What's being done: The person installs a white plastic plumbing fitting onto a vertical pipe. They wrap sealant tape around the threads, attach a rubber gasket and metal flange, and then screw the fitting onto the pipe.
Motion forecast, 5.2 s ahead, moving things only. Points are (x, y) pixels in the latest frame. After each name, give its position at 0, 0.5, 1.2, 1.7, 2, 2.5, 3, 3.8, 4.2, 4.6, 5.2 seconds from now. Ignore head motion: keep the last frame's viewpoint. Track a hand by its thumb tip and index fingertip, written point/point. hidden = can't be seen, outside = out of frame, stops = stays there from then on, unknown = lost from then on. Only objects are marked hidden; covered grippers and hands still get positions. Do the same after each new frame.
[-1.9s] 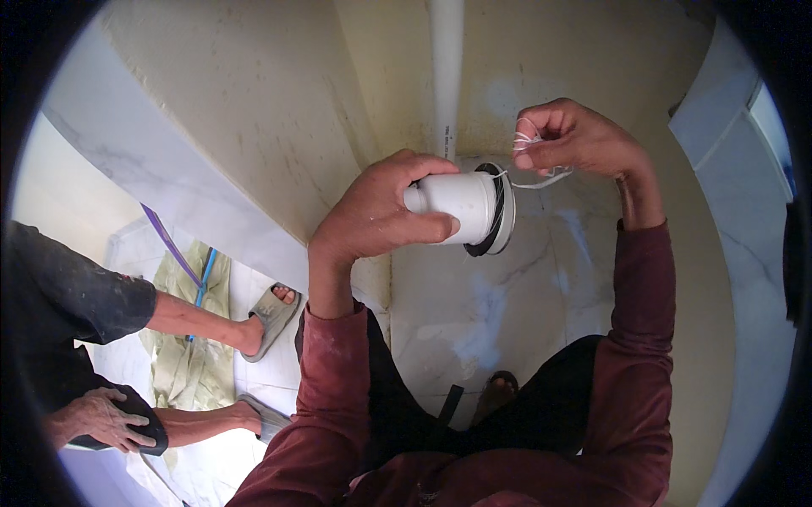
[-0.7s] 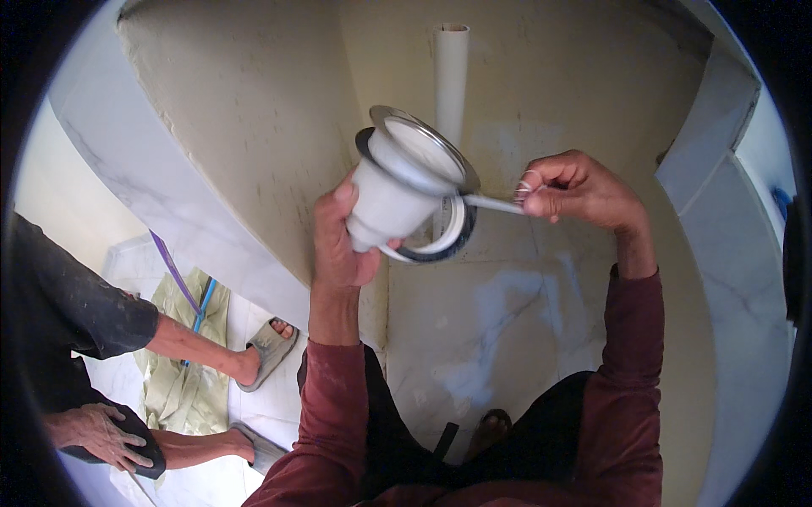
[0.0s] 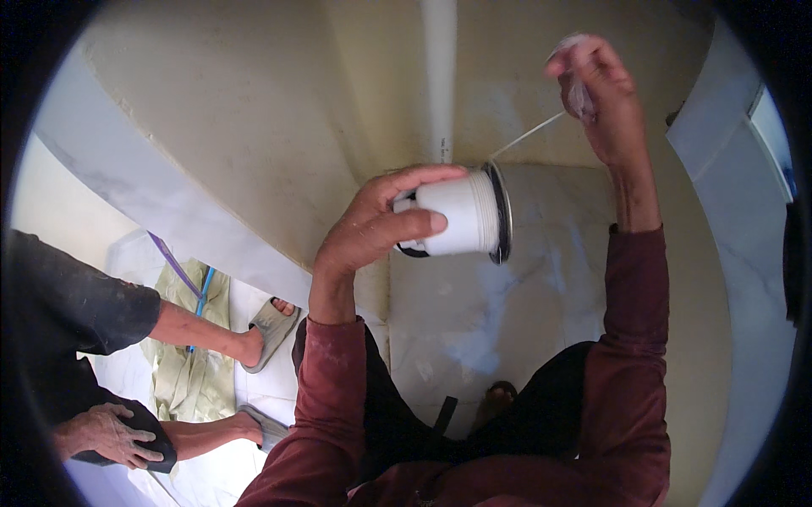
white sink drain fitting with metal flange: (457, 213) (404, 141) (401, 130) (376, 119) (382, 117) (430, 134) (417, 138) (391, 131) (402, 122) (469, 162) (435, 138)
strand of white sealant tape: (575, 99) (587, 57) (450, 78) (456, 99) (502, 70) (519, 83) (491, 94) (489, 107) (519, 68) (513, 87) (456, 100)
black rubber gasket: (500, 215) (422, 117) (415, 107) (383, 88) (394, 81) (458, 120) (417, 122) (394, 112) (410, 97) (494, 151) (440, 107)
black rubber gasket: (409, 247) (408, 197) (394, 188) (393, 171) (415, 162) (453, 187) (475, 191) (464, 159) (447, 156) (438, 175) (423, 205)
white plastic lock nut: (401, 197) (396, 196) (388, 181) (385, 172) (405, 163) (442, 184) (467, 186) (456, 159) (439, 158) (432, 173) (420, 198)
left hand: (442, 225)/(458, 176) (372, 140)/(383, 122) (388, 135)/(379, 118) (345, 121)/(355, 111) (333, 115)/(369, 120) (382, 119)/(413, 98) (358, 121)/(441, 117) (328, 129)/(420, 106) (364, 114)/(400, 112) (472, 182)/(456, 138) (432, 132)/(424, 140)
right hand: (575, 57)/(555, 60) (615, 65)/(591, 62) (451, 119)/(439, 76) (455, 111)/(466, 99) (496, 74)/(509, 73) (507, 53)/(503, 63) (489, 101)/(482, 105) (491, 110)/(503, 134) (525, 59)/(523, 80) (510, 27)/(507, 55) (475, 129)/(466, 108)

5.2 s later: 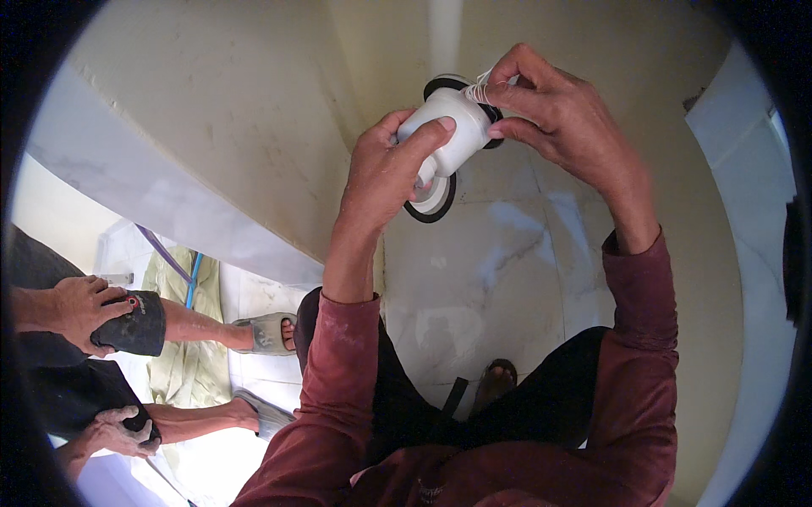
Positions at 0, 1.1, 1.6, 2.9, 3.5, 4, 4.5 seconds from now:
white sink drain fitting with metal flange: (449, 128) (422, 130) (423, 131) (439, 131) (449, 123) (462, 126) (491, 166)
black rubber gasket: (457, 94) (444, 102) (442, 107) (457, 107) (458, 86) (472, 108) (496, 138)
black rubber gasket: (433, 203) (398, 204) (401, 205) (427, 196) (461, 179) hidden hidden
white plastic lock nut: (430, 194) (396, 196) (399, 197) (425, 190) (420, 160) (416, 134) hidden
left hand: (449, 123)/(435, 128) (425, 126)/(403, 124) (413, 121)/(403, 125) (428, 126)/(422, 128) (458, 138)/(431, 102) (489, 160)/(422, 94) (489, 172)/(476, 123)
right hand: (497, 123)/(489, 99) (529, 282)/(534, 279) (566, 302)/(567, 303) (551, 293)/(548, 280) (543, 195)/(541, 191) (512, 118)/(500, 96) (539, 144)/(524, 137)

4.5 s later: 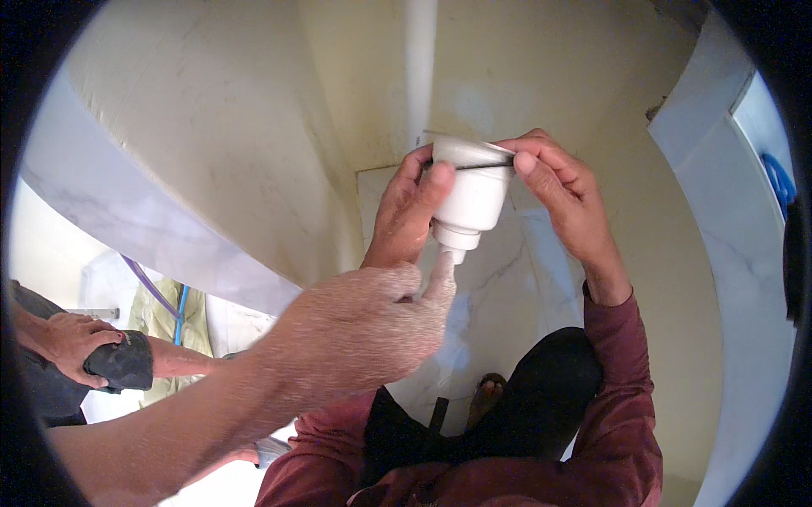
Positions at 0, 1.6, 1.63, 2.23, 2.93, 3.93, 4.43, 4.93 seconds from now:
white sink drain fitting with metal flange: (469, 190) (479, 163) (481, 164) (497, 169) (469, 153) (467, 153) (483, 167) (451, 178)
black rubber gasket: (472, 164) (469, 194) (471, 194) (483, 203) (460, 183) (464, 177) (479, 187) (454, 187)
black rubber gasket: hidden hidden hidden hidden hidden (452, 244) (456, 252) (477, 244)
white plastic lock nut: hidden hidden hidden (418, 153) hidden hidden hidden (473, 241)
left hand: (468, 197)/(452, 150) (494, 221)/(430, 148) (494, 221)/(431, 148) (485, 227)/(467, 150) (479, 207)/(424, 137) (492, 190)/(436, 152) (497, 198)/(454, 160) (391, 168)/(448, 172)
right hand: (513, 166)/(498, 160) (543, 188)/(533, 162) (542, 189)/(532, 165) (551, 183)/(560, 175) (539, 183)/(538, 171) (535, 182)/(519, 170) (575, 160)/(576, 155) (569, 150)/(567, 142)

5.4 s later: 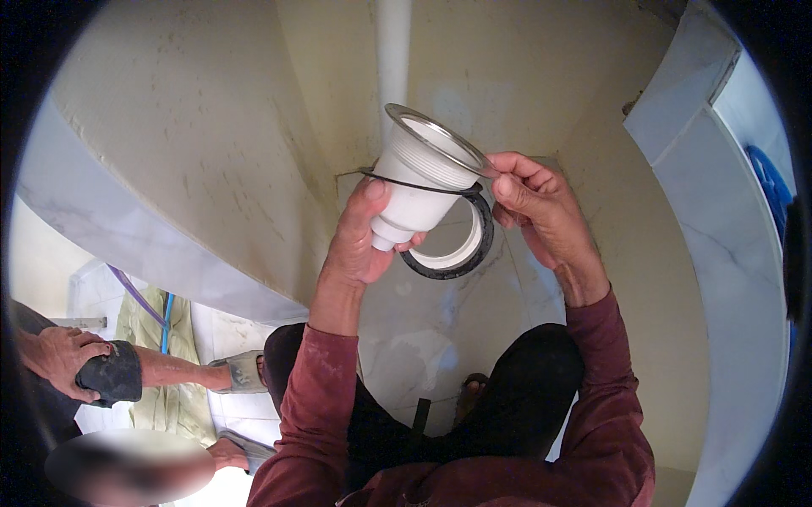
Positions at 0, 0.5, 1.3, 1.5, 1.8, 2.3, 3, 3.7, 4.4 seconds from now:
white sink drain fitting with metal flange: (422, 177) (427, 177) (363, 166) (389, 163) (388, 165) (375, 163) (395, 169) (390, 171) (446, 182)
black rubber gasket: (421, 186) (426, 181) (363, 155) (390, 168) (390, 156) (371, 140) (396, 144) (391, 156) (410, 165)
black rubber gasket: (449, 236) (454, 237) (432, 206) (439, 210) (444, 199) (455, 188) (472, 188) (466, 232) (499, 217)
white plastic lock nut: (445, 233) (449, 234) (426, 206) (434, 208) (439, 199) (452, 192) (467, 191) (480, 233) (503, 219)
left hand: (363, 176)/(420, 173) (374, 178)/(430, 175) (288, 170)/(374, 135) (321, 178)/(378, 146) (321, 170)/(387, 145) (310, 171)/(404, 142) (355, 156)/(389, 149) (364, 160)/(374, 148) (418, 171)/(420, 165)
right hand: (492, 179)/(478, 166) (493, 179)/(487, 181) (489, 199)/(464, 202) (470, 205)/(455, 200) (487, 189)/(483, 191) (495, 178)/(492, 176) (508, 178)/(507, 175) (487, 205)/(476, 188) (511, 173)/(491, 170)

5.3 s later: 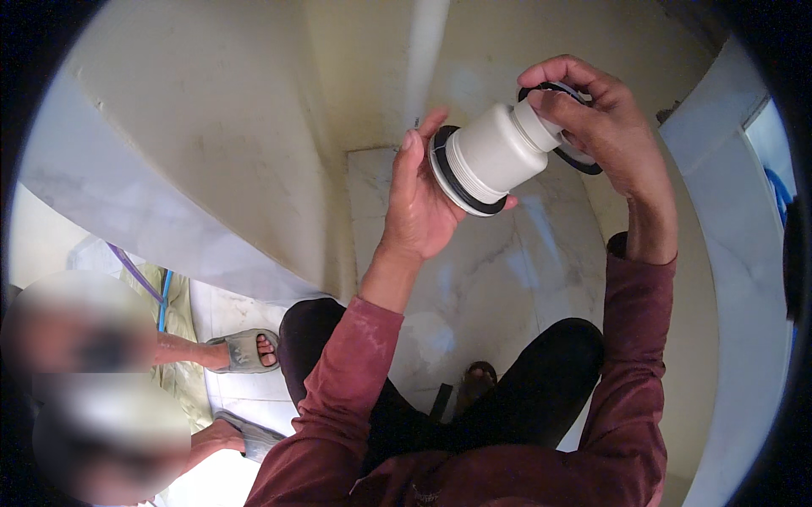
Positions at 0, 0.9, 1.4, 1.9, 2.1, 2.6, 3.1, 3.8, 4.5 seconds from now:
white sink drain fitting with metal flange: (495, 152) (474, 139) (455, 136) (445, 134) (438, 129) (435, 110) (442, 101) (452, 97) (482, 105)
black rubber gasket: (455, 180) (442, 174) (439, 175) (433, 188) (420, 173) (409, 147) (410, 140) (422, 146) (451, 153)
black rubber gasket: (565, 131) (532, 104) (463, 117) (447, 134) (461, 107) (461, 89) (451, 67) (433, 122) (454, 137)
white plastic lock nut: (571, 124) (532, 50) (467, 65) (450, 52) (492, 54) (463, 57) (484, 49) (450, 97) (467, 124)
left hand: (423, 134)/(455, 120) (412, 131)/(431, 120) (385, 133)/(440, 118) (374, 138)/(458, 115) (362, 133)/(417, 107) (413, 147)/(375, 105) (480, 170)/(367, 96) (451, 162)/(376, 90) (380, 117)/(463, 104)
right hand: (537, 98)/(525, 84) (521, 51)/(509, 30) (473, 83)/(464, 38) (470, 86)/(457, 33) (477, 83)/(461, 33) (480, 96)/(460, 28) (503, 86)/(499, 4) (489, 126)/(474, 87) (491, 159)/(500, 77)

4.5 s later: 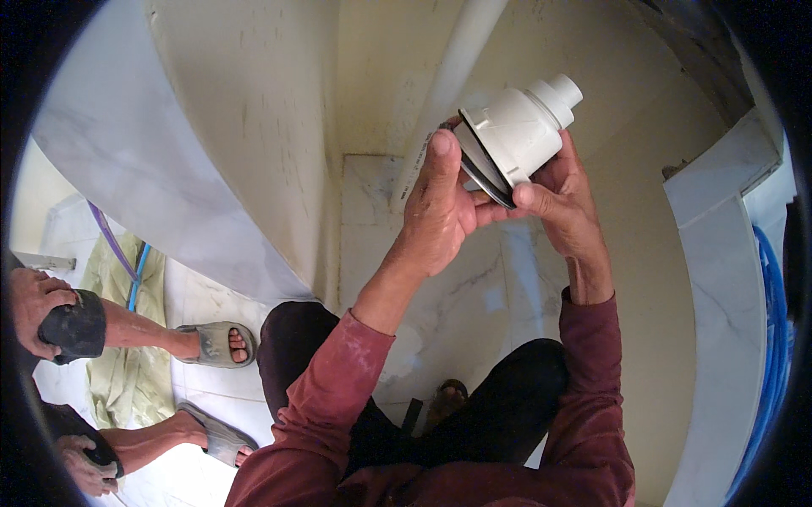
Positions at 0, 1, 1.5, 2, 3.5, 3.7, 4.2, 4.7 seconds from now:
white sink drain fitting with metal flange: (518, 134) (545, 147) (539, 145) (533, 145) (519, 129) (518, 124) (498, 131) (486, 140)
black rubber gasket: (480, 175) (503, 174) (511, 172) (508, 165) (489, 170) (491, 166) (459, 191) (441, 215)
black rubber gasket: (485, 160) (513, 167) (517, 168) (513, 161) (491, 164) (493, 160) (461, 185) (443, 211)
white plastic lock nut: (497, 150) (529, 157) (527, 151) (524, 154) (496, 150) (498, 146) (471, 167) (454, 185)
left hand: (424, 126)/(493, 129) (496, 144)/(520, 147) (479, 128)/(520, 154) (476, 118)/(511, 154) (434, 117)/(506, 128) (432, 117)/(506, 118) (391, 151)/(466, 114) (381, 171)/(450, 122)
right hand: (521, 189)/(532, 109) (561, 174)/(554, 108) (562, 166)/(552, 110) (558, 156)/(545, 111) (538, 169)/(547, 108) (594, 142)/(552, 107) (608, 165)/(550, 117) (605, 195)/(553, 133)

